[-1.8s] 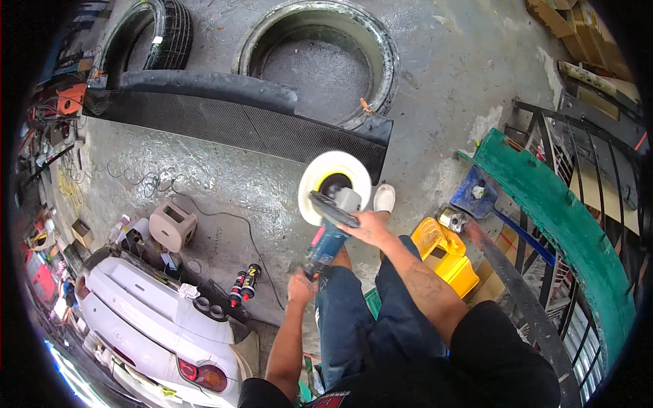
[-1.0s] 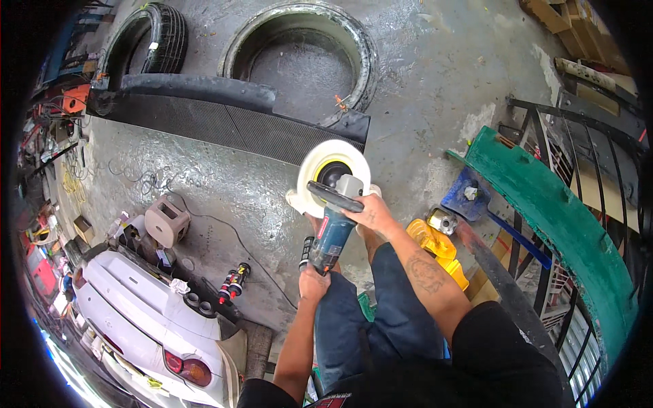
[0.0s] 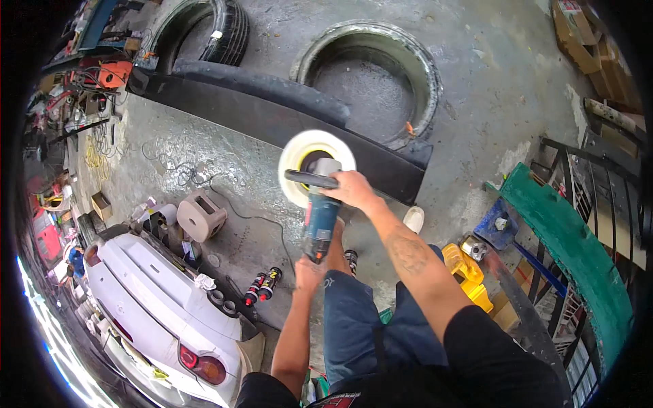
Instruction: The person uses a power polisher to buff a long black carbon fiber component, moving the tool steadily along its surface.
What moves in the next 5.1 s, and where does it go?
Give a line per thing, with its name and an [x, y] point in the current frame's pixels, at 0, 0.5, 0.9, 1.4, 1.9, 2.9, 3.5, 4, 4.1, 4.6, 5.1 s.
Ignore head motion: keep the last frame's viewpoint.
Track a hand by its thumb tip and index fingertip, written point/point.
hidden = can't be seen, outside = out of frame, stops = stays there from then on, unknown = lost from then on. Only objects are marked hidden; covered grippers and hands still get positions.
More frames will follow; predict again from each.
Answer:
blue power polisher with white buffing pad: [322, 194] [333, 200] [214, 140] [298, 181] [345, 193] [270, 151] [201, 125] [185, 123] [192, 130] [270, 164] [239, 148]
left hand: [323, 261]/[313, 262] [312, 258]/[302, 250] [224, 202]/[219, 203] [294, 247]/[284, 244] [327, 260]/[312, 259] [268, 222]/[258, 228] [199, 192]/[195, 193] [183, 189]/[179, 188] [189, 198]/[184, 195] [223, 212]/[220, 197] [195, 203]/[193, 190]
right hand: [324, 194]/[333, 185] [342, 192]/[352, 193] [209, 133]/[220, 121] [291, 167]/[312, 163] [346, 178]/[363, 180] [263, 134]/[280, 131] [189, 114]/[203, 111] [169, 114]/[183, 110] [179, 122]/[194, 119] [270, 162]/[282, 162] [232, 145]/[244, 144]

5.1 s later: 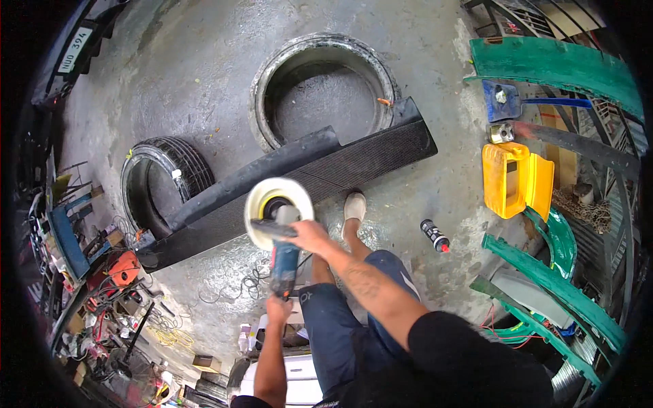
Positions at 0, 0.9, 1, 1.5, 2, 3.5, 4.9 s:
blue power polisher with white buffing pad: [285, 238] [390, 190] [383, 192] [265, 236] [199, 268] [314, 209] [244, 228]
left hand: [291, 302]/[281, 295] [372, 243]/[360, 227] [360, 247]/[349, 231] [272, 292]/[266, 286] [226, 313]/[222, 315] [299, 260]/[291, 255] [222, 267]/[216, 259]
right hand: [281, 241]/[287, 232] [408, 180]/[412, 178] [396, 182]/[400, 181] [260, 233]/[271, 223] [185, 273]/[193, 264] [328, 206]/[338, 208] [242, 245]/[249, 238]

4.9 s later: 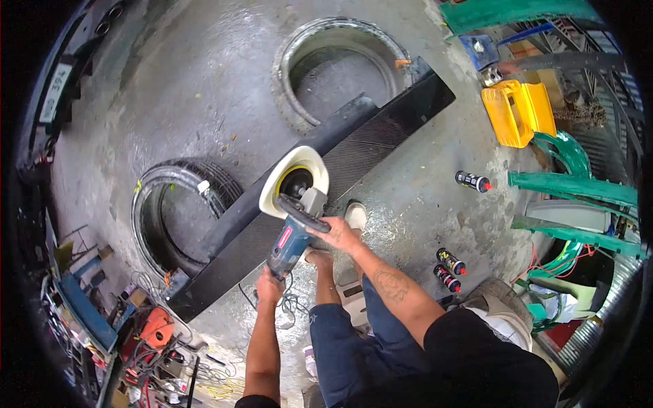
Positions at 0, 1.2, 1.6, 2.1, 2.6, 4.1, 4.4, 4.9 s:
blue power polisher with white buffing pad: [297, 218] [252, 277] [228, 316] [264, 280] [261, 283] [287, 262] [237, 306] [229, 307]
left hand: [278, 277]/[269, 270] [265, 328]/[258, 324] [260, 357]/[259, 357] [297, 330]/[296, 335] [300, 335]/[302, 343] [299, 318]/[291, 313] [268, 350]/[265, 346] [268, 345]/[268, 345]
right hand: [307, 232]/[310, 225] [243, 282]/[256, 273] [215, 321]/[220, 310] [259, 273]/[270, 257] [246, 286]/[255, 270] [303, 239]/[306, 246] [232, 305]/[241, 297] [218, 307]/[226, 296]

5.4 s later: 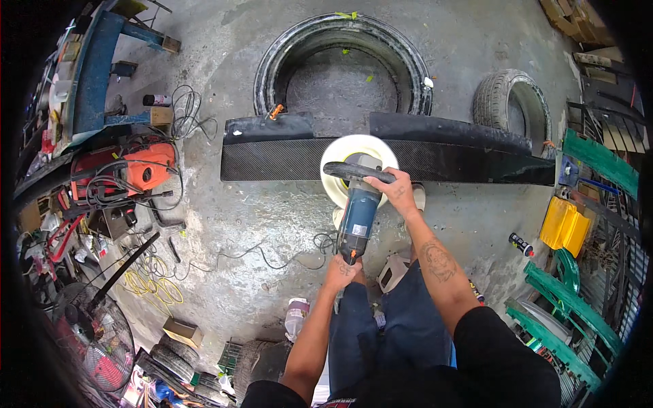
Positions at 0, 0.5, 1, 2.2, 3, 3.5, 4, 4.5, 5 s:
blue power polisher with white buffing pad: [362, 191] [312, 194] [269, 197] [337, 200] [425, 186] [478, 181] [521, 184] [507, 185] [430, 192]
left hand: [359, 264]/[351, 265] [325, 267]/[321, 269] [285, 266]/[281, 268] [312, 266]/[306, 260] [375, 237]/[368, 233] [438, 220]/[428, 215] [494, 211]/[484, 205] [480, 221]/[466, 216] [392, 251]/[385, 251]
right hand: [368, 181]/[378, 177] [310, 185]/[324, 176] [259, 191]/[273, 177] [357, 201]/[361, 194] [447, 187]/[445, 186] [501, 187]/[497, 188] [536, 185]/[529, 187] [524, 182]/[517, 182] [463, 191]/[452, 186]

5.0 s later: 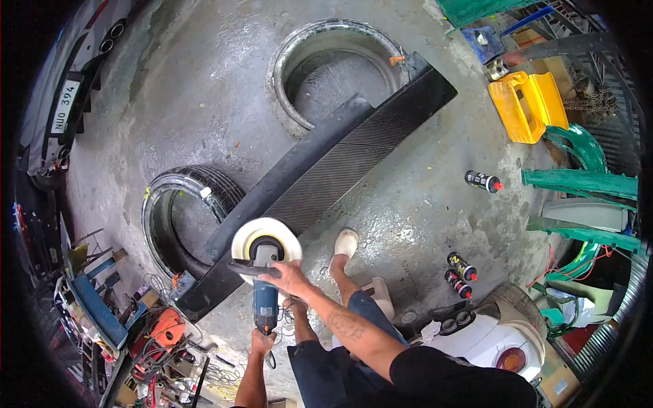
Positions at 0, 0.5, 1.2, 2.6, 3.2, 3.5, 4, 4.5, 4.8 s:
blue power polisher with white buffing pad: [265, 277] [363, 181] [322, 201] [236, 310] [211, 326] [202, 335] [246, 371] [283, 361] [341, 363]
left hand: [276, 331]/[273, 332] [361, 248]/[352, 247] [326, 263]/[319, 263] [270, 347]/[268, 343] [247, 355]/[246, 352] [241, 355]/[241, 355] [290, 388]/[283, 388] [310, 386]/[293, 376] [332, 378]/[314, 364]
right hand: [265, 276]/[274, 262] [385, 166]/[390, 165] [332, 185]/[341, 182] [227, 314]/[234, 301] [200, 330]/[206, 314] [192, 338]/[194, 322] [238, 393]/[237, 380] [280, 395]/[287, 385] [351, 407]/[365, 397]

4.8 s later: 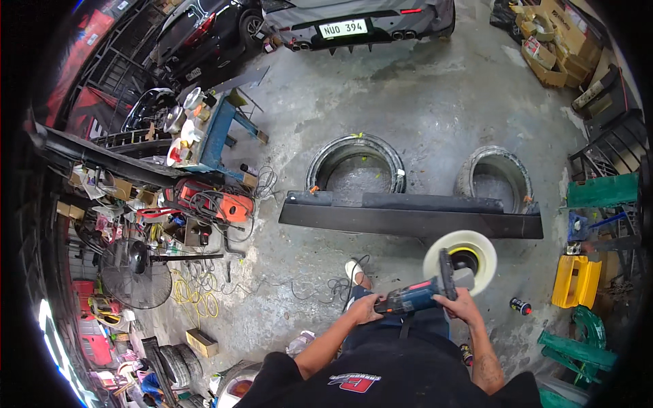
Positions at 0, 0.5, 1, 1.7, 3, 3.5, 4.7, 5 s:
blue power polisher with white buffing pad: [434, 285] [507, 307] [531, 313] [577, 296] [604, 193] [600, 175] [581, 142] [582, 137]
left hand: [382, 315]/[384, 296] [422, 299]/[424, 284] [451, 291]/[453, 280] [503, 304]/[504, 289] [574, 263]/[569, 257] [577, 248]/[572, 245] [589, 213]/[586, 217] [589, 208]/[585, 210]
right hand: [437, 299]/[443, 303] [510, 323]/[514, 334] [537, 328]/[539, 338] [587, 307]/[589, 316] [618, 194]/[619, 196] [614, 176]/[616, 175] [589, 135]/[590, 131] [586, 130]/[587, 125]

